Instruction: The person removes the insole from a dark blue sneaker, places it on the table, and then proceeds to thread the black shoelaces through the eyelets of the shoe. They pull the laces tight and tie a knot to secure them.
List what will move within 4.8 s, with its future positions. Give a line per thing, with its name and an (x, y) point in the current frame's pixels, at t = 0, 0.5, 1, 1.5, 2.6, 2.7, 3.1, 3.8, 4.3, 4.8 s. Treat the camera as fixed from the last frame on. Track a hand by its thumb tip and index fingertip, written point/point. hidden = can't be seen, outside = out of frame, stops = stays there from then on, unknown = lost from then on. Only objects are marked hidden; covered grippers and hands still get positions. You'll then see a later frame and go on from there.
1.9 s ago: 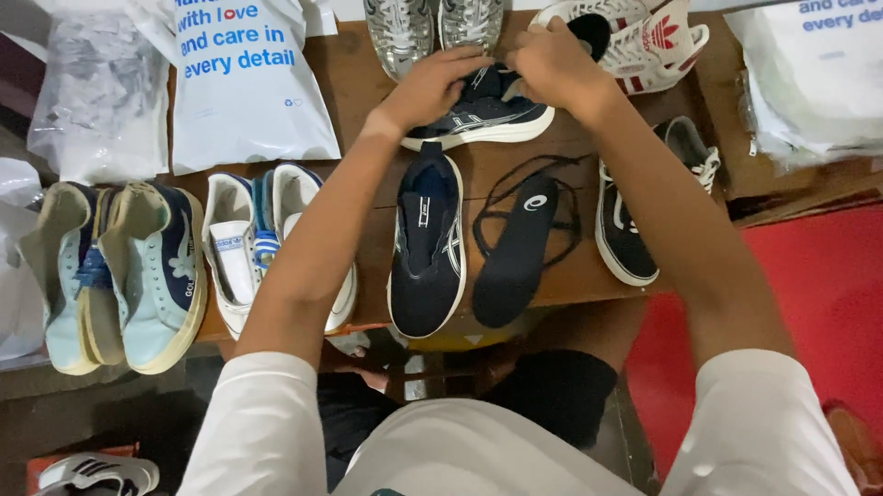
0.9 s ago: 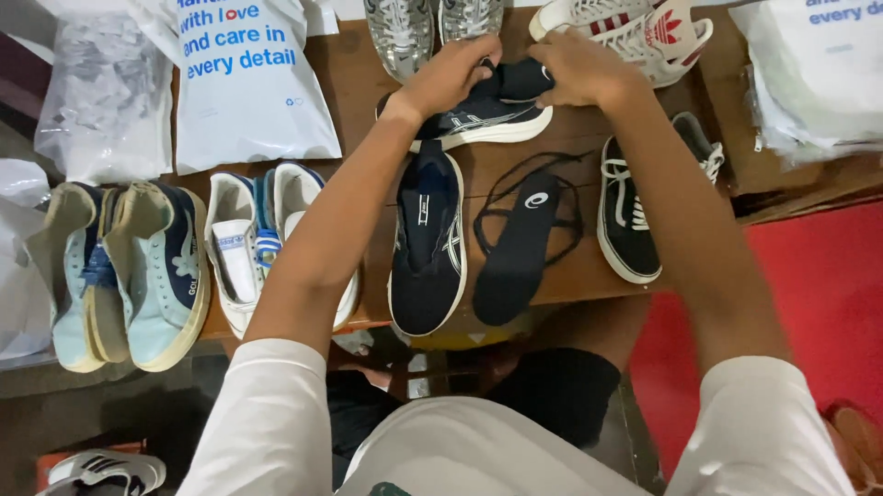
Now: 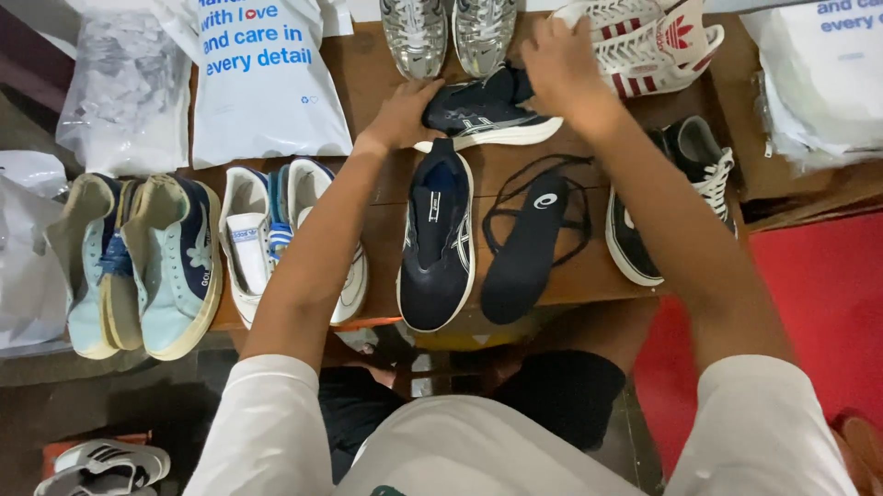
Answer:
dark blue sneaker: (480, 114) (481, 114) (480, 114) (483, 100) (469, 104) (466, 105) (452, 112) stops
dark blue sneaker: (436, 240) (436, 240) (436, 240) (436, 240) (436, 240) (436, 240) (436, 240) (420, 243) (419, 237) (416, 234)
black insole with white logo: (516, 85) (517, 82) (535, 69) (519, 64) stops
black insole with white logo: (524, 248) (524, 248) (524, 248) (524, 248) (524, 248) (524, 248) (540, 234) (481, 252) stops
black shoelace: (573, 218) (573, 218) (573, 218) (573, 218) (573, 218) (573, 218) (573, 218) (573, 218) (573, 218) (532, 203)
left hand: (445, 138)/(446, 78) (447, 140)/(444, 84) (452, 140)/(441, 83) (454, 138)/(440, 85) (426, 132)/(421, 78) (426, 133)/(418, 81) (430, 138)/(394, 101) (436, 263)/(370, 216) (426, 258)/(366, 216) (444, 300)/(410, 248)
right hand: (521, 106)/(533, 48) (527, 66)/(526, 68) (520, 90)/(558, 34) (545, 77)/(534, 61) (544, 77)/(560, 63) (543, 144)/(561, 124) (512, 246)/(565, 201) (494, 236)/(497, 203) (524, 241)/(530, 225) (518, 158)/(584, 102)

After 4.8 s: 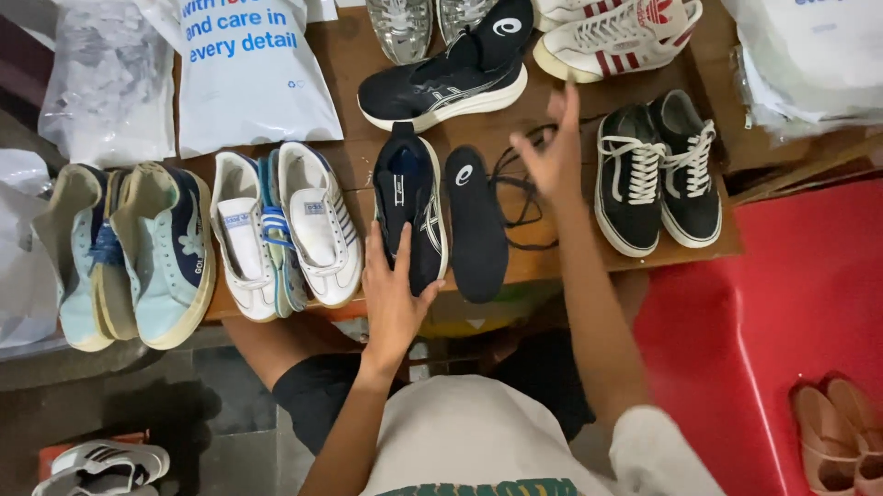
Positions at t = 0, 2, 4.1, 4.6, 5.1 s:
black shoelace: (524, 179) (583, 196) (567, 57) (593, 123) (576, 173)
left hand: (442, 276)/(406, 224) (495, 224)/(485, 231) (550, 74)/(567, 88) (472, 69)/(487, 74) (438, 96)/(428, 86)
right hand: (510, 135)/(573, 76) (602, 41)/(579, 41) unknown

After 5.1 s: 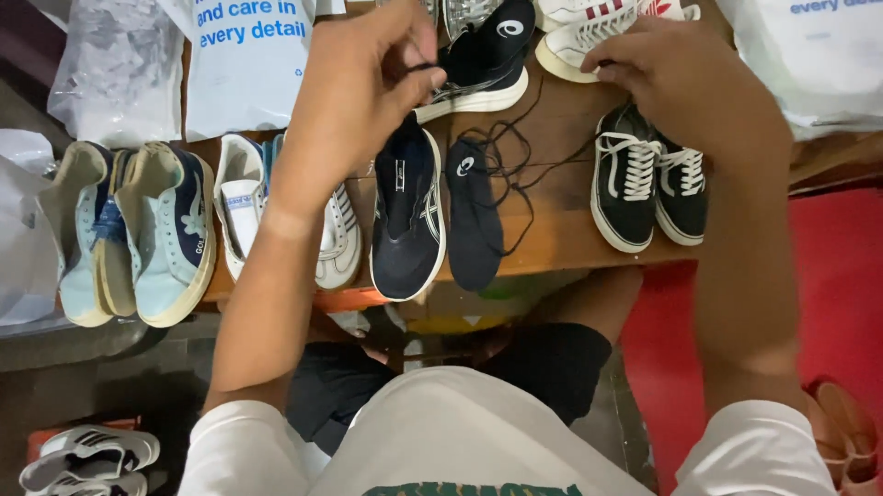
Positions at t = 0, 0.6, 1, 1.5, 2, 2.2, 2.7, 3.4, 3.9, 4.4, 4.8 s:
black shoelace: (573, 154) (502, 154) (484, 145) (462, 157) (458, 155) (430, 157) (316, 140) (115, 167) (286, 177) (267, 145) (302, 151)
left hand: (441, 76)/(433, 63) (486, 136)/(486, 126) (464, 152)/(468, 141) (456, 164)/(458, 151) (454, 158)/(457, 149) (369, 115)/(389, 108) outside outside (86, 15)/outside outside (11, 126)/(5, 101)
right hand: (608, 67)/(587, 59) (547, 123)/(529, 94) (497, 153)/(498, 155) (467, 170)/(453, 177) (460, 175)/(447, 179) (475, 187)/(468, 208) (550, 213)/(539, 227) (628, 183)/(625, 178) (439, 218)/(441, 205) (525, 185)/(525, 178) (594, 193)/(599, 175)

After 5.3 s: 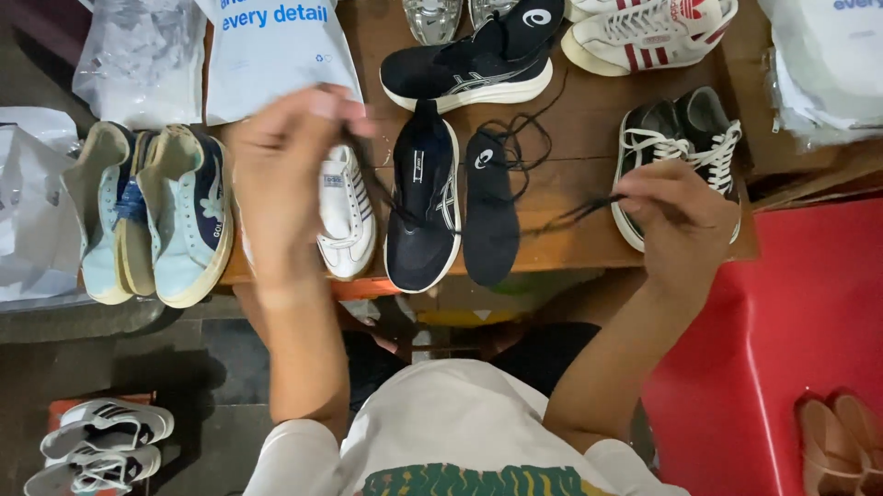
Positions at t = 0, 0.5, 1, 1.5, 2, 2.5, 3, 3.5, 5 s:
black shoelace: (462, 231) (517, 190) (509, 190) (514, 185) (518, 195) (468, 195) (439, 172) (499, 180) (500, 222)
left hand: (331, 102)/(349, 104) (508, 187)/(515, 176) (506, 192)/(518, 187) (511, 205)/(530, 212) (470, 249)/(479, 268) (454, 195)/(475, 208) (435, 155)/(443, 179) (481, 193)/(485, 197) (473, 232)/(480, 263)
right hand: (622, 192)/(626, 183) (531, 180)/(539, 148) (525, 176)/(504, 165) (530, 163)/(523, 163) (579, 130)/(577, 126) (499, 199)/(485, 188) (466, 229)/(455, 229) (490, 197)/(502, 156) (506, 229)/(501, 200)

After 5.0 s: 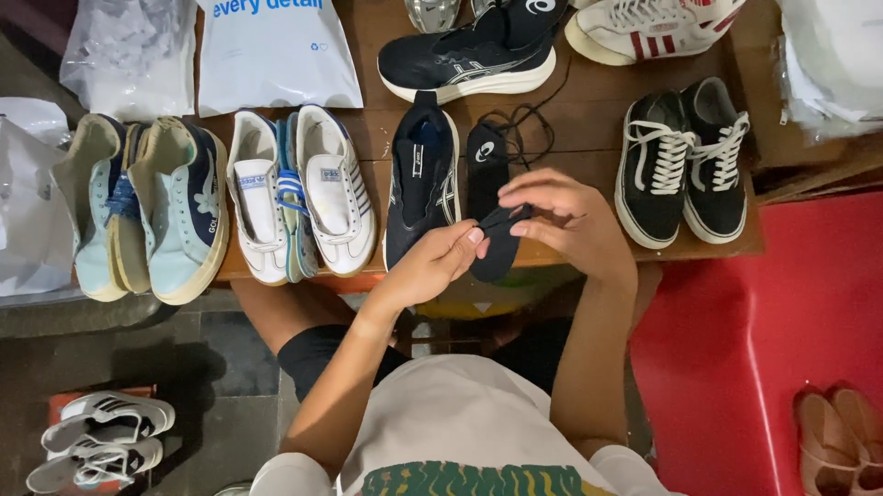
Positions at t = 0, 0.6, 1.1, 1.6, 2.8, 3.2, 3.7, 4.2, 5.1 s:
dark blue sneaker: (421, 183) (421, 183) (421, 183) (421, 183) (421, 183) (425, 188) (423, 184) (436, 188) (458, 201)
black insole with white logo: (490, 197) (490, 197) (490, 197) (490, 197) (490, 197) (490, 197) (492, 200) (525, 192) (599, 141)
black shoelace: (502, 220) (493, 238) (555, 46) (552, 12) hidden hidden hidden hidden hidden
black shoelace: (526, 132) (526, 132) (526, 132) (526, 132) (516, 130) (530, 135) (582, 109) stops
left hand: (474, 230)/(482, 261) (475, 235)/(483, 265) (407, 322)/(403, 336) (381, 315)/(395, 319) (386, 306)/(393, 298) (433, 254)/(396, 219) (450, 258)/(397, 201) (447, 263)/(409, 197) (477, 187)/(487, 156)
right hand: (508, 228)/(503, 198) (505, 226)/(504, 221) (595, 10)/(585, 19) outside (533, 123)/(538, 108) (519, 179)/(518, 175) (510, 197)/(473, 175) (527, 192)/(521, 177) (609, 177)/(600, 116)

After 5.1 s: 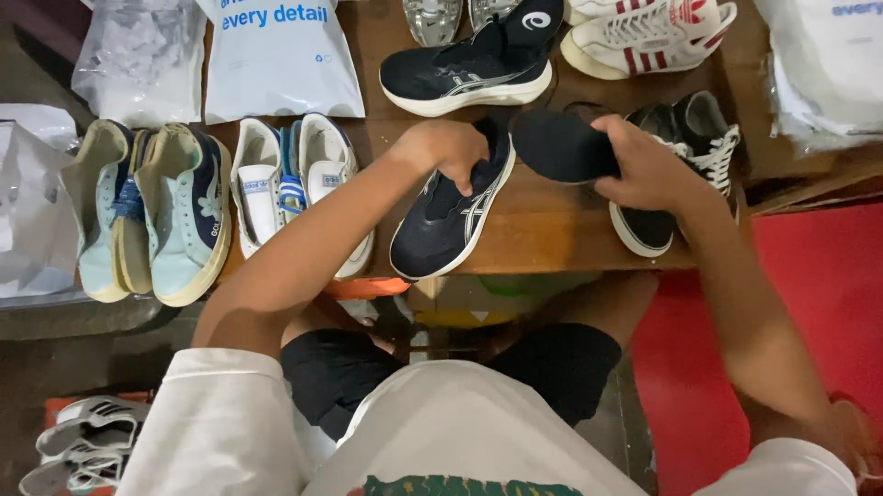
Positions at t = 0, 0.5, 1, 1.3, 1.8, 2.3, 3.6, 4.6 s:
dark blue sneaker: (451, 207) (452, 210) (459, 238) (458, 235) (459, 227) (455, 229) (462, 229) (468, 225)
black insole with white logo: (586, 149) (546, 130) (578, 157) (578, 156) (567, 121) (528, 147) (536, 147) (502, 171)
left hand: (471, 195)/(482, 164) (464, 207)/(459, 193) (473, 224)/(475, 201) (474, 222)/(475, 202) (471, 220)/(474, 206) (472, 217)/(469, 208) (485, 201)/(490, 201) (468, 202)/(481, 202)
right hand: (599, 185)/(590, 126) (538, 164)/(536, 117) (555, 192)/(547, 140) (534, 214)/(539, 138) (521, 185)/(507, 158) (506, 201)/(489, 183) (497, 186)/(505, 176) (489, 170)/(475, 138)

